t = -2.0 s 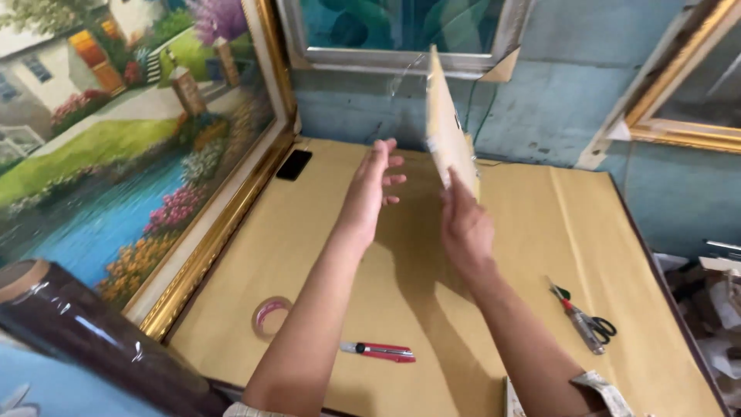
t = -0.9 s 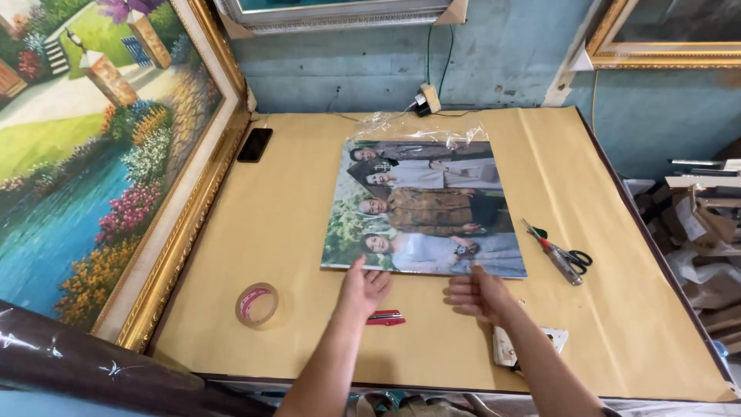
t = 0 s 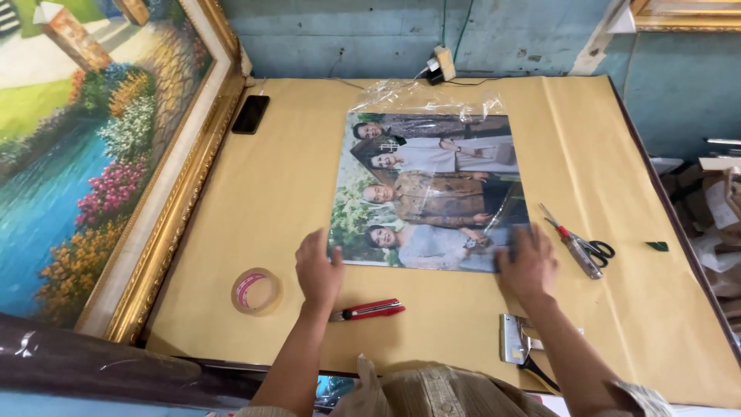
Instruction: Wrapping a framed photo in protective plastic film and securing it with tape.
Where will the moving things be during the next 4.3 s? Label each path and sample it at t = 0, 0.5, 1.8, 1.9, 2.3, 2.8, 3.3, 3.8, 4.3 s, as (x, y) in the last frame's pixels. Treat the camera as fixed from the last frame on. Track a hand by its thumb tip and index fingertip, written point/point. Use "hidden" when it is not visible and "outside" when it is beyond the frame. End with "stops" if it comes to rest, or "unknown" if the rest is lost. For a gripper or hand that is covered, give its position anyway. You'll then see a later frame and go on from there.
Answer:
plastic-wrapped family photo panel: (428, 190) (439, 134) (474, 135) (472, 135) (469, 129) (468, 124) stops
left hand: (338, 249)/(324, 228) (326, 158)/(319, 142) (387, 84)/(410, 5) (364, 70)/(386, 24) (372, 57)/(371, 46) (373, 46)/(361, 52) (368, 57)/(355, 61) (368, 56)/(346, 66) (368, 51)/(352, 58)
right hand: (498, 250)/(515, 227) (607, 133)/(584, 141) (462, 69)/(452, 10) (460, 71)/(453, 5) (443, 54)/(450, 25) (436, 46)/(445, 49) (438, 40)/(444, 52) (428, 43)/(429, 52) (427, 40)/(429, 48)

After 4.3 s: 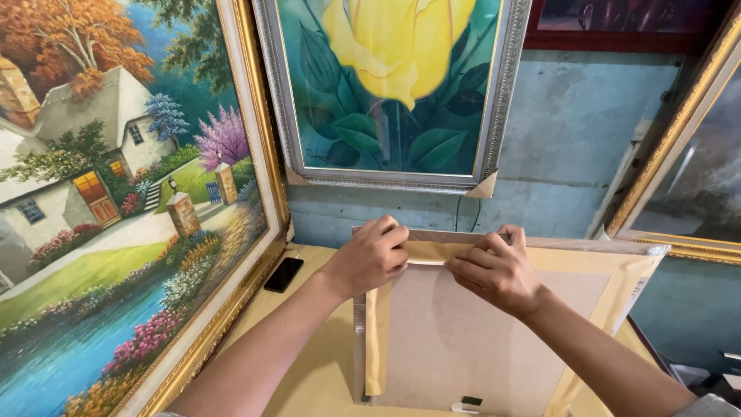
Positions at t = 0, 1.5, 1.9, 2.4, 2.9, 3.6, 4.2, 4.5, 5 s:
plastic-wrapped family photo panel: (484, 328) (464, 344) (466, 343) (471, 341) (474, 341) (468, 337) (470, 336) (464, 336) (456, 335)
left hand: (404, 259)/(392, 263) (411, 251)/(378, 247) (490, 288)/(498, 267) (478, 283)/(499, 258) (453, 275)/(465, 257) (466, 270)/(459, 269) (477, 285)/(458, 267) (473, 269)/(460, 265) (464, 279)/(451, 252)
right hand: (452, 262)/(454, 268) (547, 288)/(554, 259) (576, 289)/(578, 273) (584, 293)/(585, 277) (517, 285)/(517, 276) (493, 269)/(498, 271) (485, 271)/(490, 268) (535, 272)/(541, 263) (493, 267)/(523, 247)

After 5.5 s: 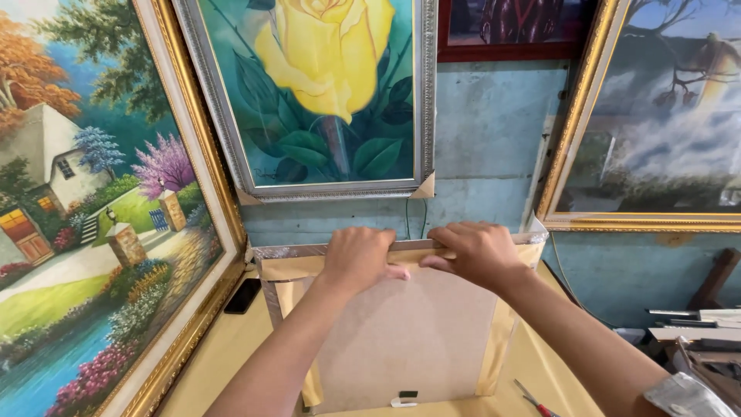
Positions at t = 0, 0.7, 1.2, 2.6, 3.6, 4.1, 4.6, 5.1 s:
plastic-wrapped family photo panel: (399, 326) (400, 326) (400, 327) (400, 328) (413, 339) (393, 315) (399, 379) (398, 387)
left hand: (409, 278)/(384, 251) (430, 265)/(415, 252) (459, 260)/(441, 259) (478, 250)/(485, 235) (252, 292)/(202, 317) (268, 355)/(271, 345) outside/(296, 414) outside
right hand: (422, 260)/(440, 240) (479, 260)/(471, 246) (483, 252)/(485, 256) (505, 251)/(503, 246) (550, 222)/(540, 242) (569, 305)/(556, 325) (521, 402)/(509, 390) outside

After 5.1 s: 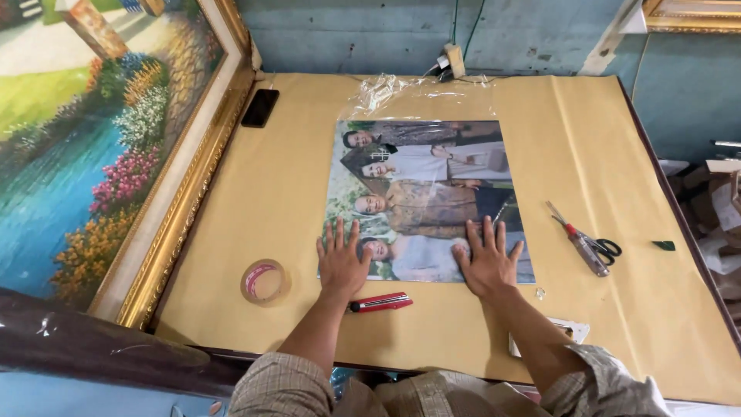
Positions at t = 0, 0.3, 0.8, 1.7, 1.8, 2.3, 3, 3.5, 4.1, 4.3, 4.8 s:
plastic-wrapped family photo panel: (425, 197) (423, 198) (424, 202) (433, 120) (438, 126) (451, 126) (435, 132) (441, 128) (439, 131) (441, 130) (439, 121)
small dark green scrap: (389, 148) (389, 148) (389, 148) (389, 148) (389, 148) (416, 83) (598, 106) hidden hidden hidden hidden
left hand: (372, 248)/(357, 223) (369, 246)/(355, 221) (340, 187)/(317, 192) (307, 73)/(306, 73) (304, 75)/(297, 86) (315, 77)/(310, 94) (297, 81)/(284, 88) (274, 12)/(289, 23) outside outside outside
right hand: (457, 248)/(467, 225) (453, 249)/(465, 225) (496, 186)/(518, 178) (567, 108)/(553, 108) (556, 98)/(608, 56) (418, 56)/(425, 54) (619, 94)/(619, 86) outside outside/(652, 53) outside outside

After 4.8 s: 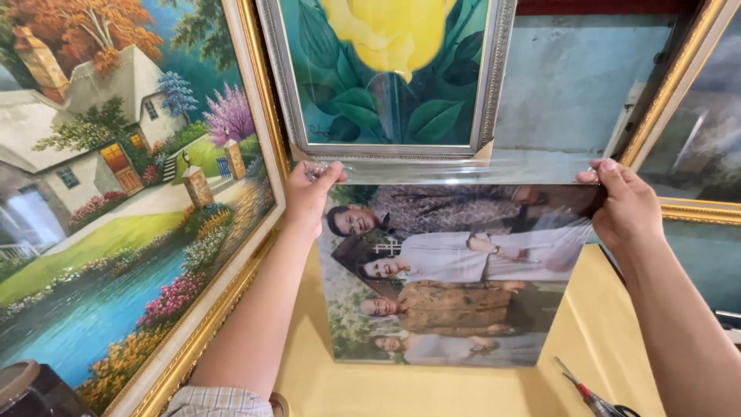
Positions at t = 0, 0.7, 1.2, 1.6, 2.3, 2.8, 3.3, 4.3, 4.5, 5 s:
plastic-wrapped family photo panel: (446, 278) (444, 256) (459, 299) (447, 330) (435, 328) (431, 335) stops
red utility knife: outside outside outside outside outside outside outside (373, 414) outside outside
left hand: (340, 165)/(325, 173) (341, 192)/(340, 199) (331, 269)/(322, 287) (326, 331)/(321, 322) (342, 362)/(338, 359) outside outside/(326, 415) outside/(343, 410) outside/(336, 402) outside/(337, 400)
right hand: (605, 161)/(593, 164) (593, 202)/(581, 208) (616, 276)/(613, 288) (596, 347)/(589, 336) (541, 386)/(542, 381) outside outside outside outside outside

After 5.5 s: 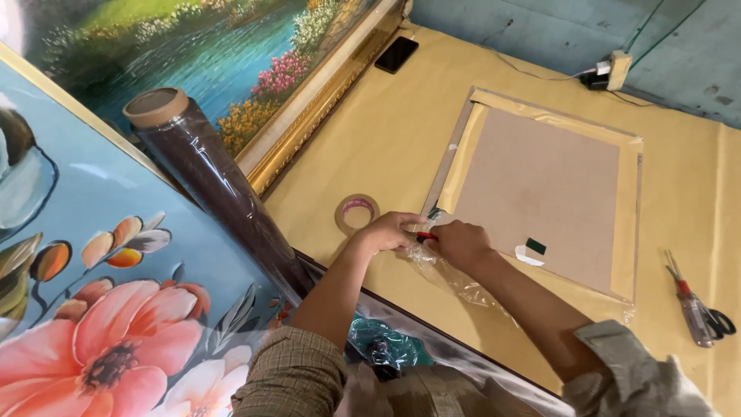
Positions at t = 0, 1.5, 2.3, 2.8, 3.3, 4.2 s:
red utility knife: (427, 236) (457, 253) (483, 246) (469, 261) (520, 295) (660, 361)
left hand: (412, 248)/(423, 218) (416, 254)/(433, 236) (419, 254)/(416, 249) (443, 273)/(447, 239) (430, 268)/(433, 226) (503, 327)/(503, 310)
right hand: (429, 242)/(435, 244) (452, 258)/(453, 258) (477, 253)/(478, 252) (465, 266)/(466, 265) (517, 302)/(521, 300) (647, 370)/(663, 358)

